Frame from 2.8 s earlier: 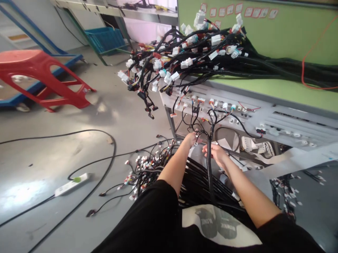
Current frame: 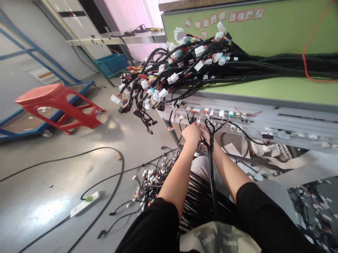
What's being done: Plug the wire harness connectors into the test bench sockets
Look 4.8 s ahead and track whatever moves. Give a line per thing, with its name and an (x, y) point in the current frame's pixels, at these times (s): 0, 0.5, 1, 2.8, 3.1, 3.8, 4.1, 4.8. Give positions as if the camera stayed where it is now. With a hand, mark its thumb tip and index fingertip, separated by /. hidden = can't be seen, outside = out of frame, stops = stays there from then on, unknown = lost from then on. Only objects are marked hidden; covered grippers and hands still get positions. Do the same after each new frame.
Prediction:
left hand: (200, 123)/(197, 128) (200, 123)/(196, 128) (200, 124)/(197, 127) (200, 122)/(196, 125) (200, 123)/(196, 126) (180, 141)/(180, 141) (181, 142)/(181, 142) (182, 146)/(183, 146)

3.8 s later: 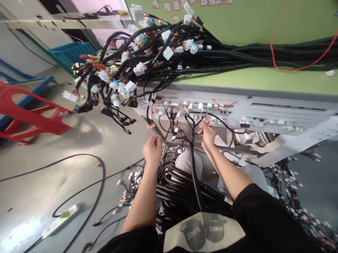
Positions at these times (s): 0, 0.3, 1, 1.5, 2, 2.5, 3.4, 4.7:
black wire harness with white connectors: (192, 156) (193, 157) (193, 158) (193, 158) (192, 156) (194, 159) (188, 161) (184, 149)
left hand: (159, 139)/(161, 138) (161, 140)/(162, 140) (163, 143)/(165, 144) (168, 145)/(170, 146) (173, 146)/(174, 147) (180, 149)/(181, 152) (152, 122)/(154, 124) (158, 110)/(159, 109)
right hand: (204, 124)/(200, 126) (203, 124)/(200, 126) (205, 122)/(204, 126) (202, 125)/(202, 126) (198, 125)/(199, 126) (199, 123)/(199, 126) (183, 170)/(184, 171) (175, 157)/(177, 158)

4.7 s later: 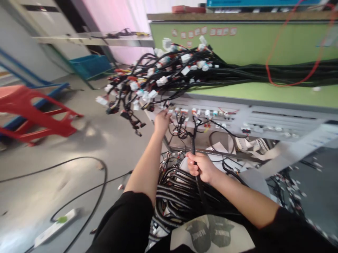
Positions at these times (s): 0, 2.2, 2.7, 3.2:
black wire harness with white connectors: (193, 149) (199, 211) (207, 232) (219, 211)
left hand: (171, 114)/(171, 114) (132, 248)/(144, 216) (149, 242)/(134, 239) (152, 190)/(155, 195)

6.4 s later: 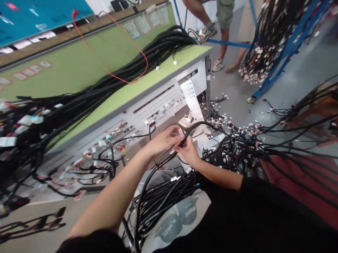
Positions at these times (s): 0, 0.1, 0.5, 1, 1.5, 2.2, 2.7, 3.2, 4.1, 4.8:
black wire harness with white connectors: (161, 164) (164, 159) (196, 126) (201, 129) (145, 165) (142, 163) (142, 159) (140, 160) (138, 166) (141, 162)
left hand: (184, 136)/(182, 130) (201, 130)/(197, 127) (195, 132)/(195, 126) (194, 125)/(196, 120) (191, 110)/(194, 112) (170, 109)/(170, 109) (169, 107)/(170, 107) (173, 104)/(168, 102) (170, 112)/(170, 114) (171, 102)/(170, 103)
right hand: (173, 149)/(181, 142) (169, 148)/(176, 139) (239, 117)/(237, 115) (242, 103)/(243, 97) (203, 110)/(205, 108) (177, 106)/(181, 108) (176, 105)/(180, 107) unknown

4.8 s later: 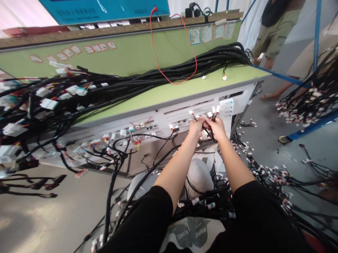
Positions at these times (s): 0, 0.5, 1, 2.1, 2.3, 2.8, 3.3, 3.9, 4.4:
left hand: (206, 116)/(204, 118) (200, 124)/(201, 124) (191, 126)/(193, 126) (190, 127)/(191, 127) (189, 126)/(191, 126) (188, 127)/(191, 126) (188, 124)/(191, 124) (189, 124)/(191, 124) (193, 125)/(196, 125)

